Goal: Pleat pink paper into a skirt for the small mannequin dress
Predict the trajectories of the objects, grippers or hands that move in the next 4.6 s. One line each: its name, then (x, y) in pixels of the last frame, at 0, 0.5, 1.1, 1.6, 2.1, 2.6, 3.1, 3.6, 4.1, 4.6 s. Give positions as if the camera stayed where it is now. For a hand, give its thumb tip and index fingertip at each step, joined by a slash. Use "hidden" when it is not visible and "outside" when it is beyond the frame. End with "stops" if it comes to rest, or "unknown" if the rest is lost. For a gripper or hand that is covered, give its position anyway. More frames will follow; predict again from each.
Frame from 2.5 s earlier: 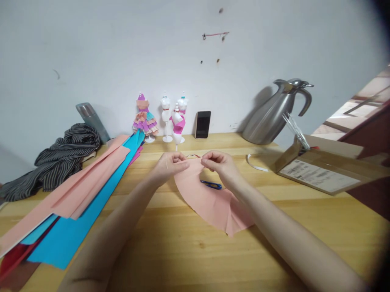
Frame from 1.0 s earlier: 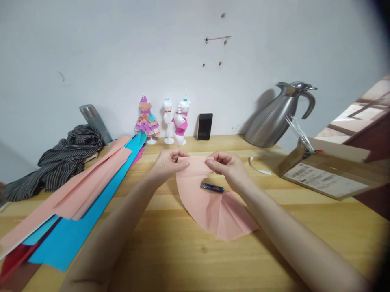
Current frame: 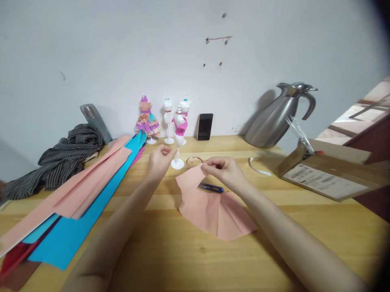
small white mannequin with magenta wrapped bodice: (179, 130) (178, 131) (178, 145) stops
left hand: (178, 150)/(173, 155) (182, 150)/(180, 152) (184, 162)/(181, 164) (182, 168)/(181, 164) (187, 176)/(183, 170) (194, 172)/(188, 172) (196, 167)/(188, 174) (189, 180)/(186, 184) (177, 177)/(180, 180) (195, 176)/(190, 171)
right hand: (202, 166)/(204, 171) (199, 169)/(203, 175) (195, 174)/(199, 181) (197, 172)/(199, 178) (208, 158)/(210, 165) (204, 163)/(205, 168) (203, 165)/(205, 171) (199, 178)/(200, 184) (205, 172)/(208, 178) (206, 166)/(209, 173)

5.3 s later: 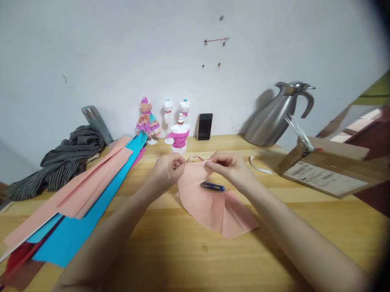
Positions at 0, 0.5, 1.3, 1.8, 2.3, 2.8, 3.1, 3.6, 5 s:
left hand: (182, 168)/(185, 169) (187, 156)/(183, 166) (190, 156)/(185, 165) (191, 153)/(182, 162) (193, 157)/(189, 163) (188, 158)/(187, 161) (189, 156)/(188, 158) (189, 157)/(186, 162) (190, 159)/(185, 161)
right hand: (206, 163)/(209, 169) (209, 160)/(211, 165) (211, 158)/(215, 165) (214, 156)/(215, 159) (215, 156)/(217, 159) (212, 156)/(214, 160) stops

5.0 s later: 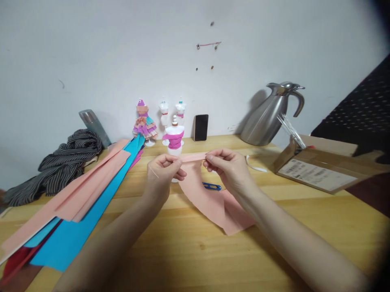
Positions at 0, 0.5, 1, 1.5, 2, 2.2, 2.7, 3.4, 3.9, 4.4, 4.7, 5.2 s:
left hand: (184, 160)/(180, 162) (183, 162)/(179, 163) (184, 162)/(179, 162) (185, 162)/(179, 162) (184, 161)/(178, 162) (185, 162)/(178, 161) (184, 162)/(177, 161) (179, 160)/(181, 155) (177, 158)/(180, 156) (176, 158)/(178, 158) (178, 157)/(176, 159) (182, 157)/(177, 159)

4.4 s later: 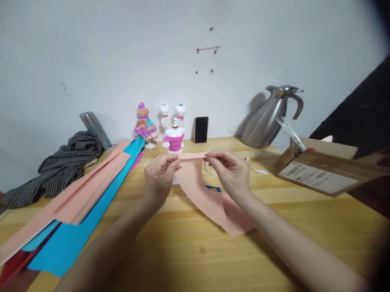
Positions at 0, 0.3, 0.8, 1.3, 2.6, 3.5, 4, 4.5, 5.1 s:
curved pink paper sheet: (205, 200) (206, 200) (206, 203) (206, 202) (209, 193) (207, 198) (210, 196) (212, 193) (214, 194)
left hand: (176, 160)/(178, 160) (179, 160)/(177, 161) (182, 160)/(178, 161) (182, 160)/(178, 161) (176, 161)/(178, 162) (180, 160)/(178, 160) (180, 158)/(176, 159) (186, 166)/(182, 152) (189, 165)/(185, 161)

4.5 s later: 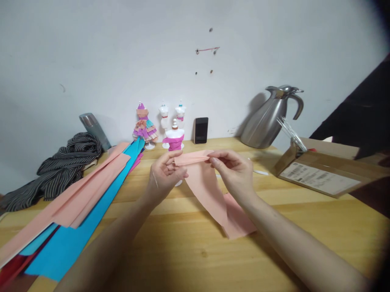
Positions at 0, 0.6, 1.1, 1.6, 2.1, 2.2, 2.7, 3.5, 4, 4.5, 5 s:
left hand: (186, 168)/(182, 153) (189, 166)/(185, 162) (187, 163)/(183, 159) (186, 163)/(185, 160) (183, 160)/(180, 160) stops

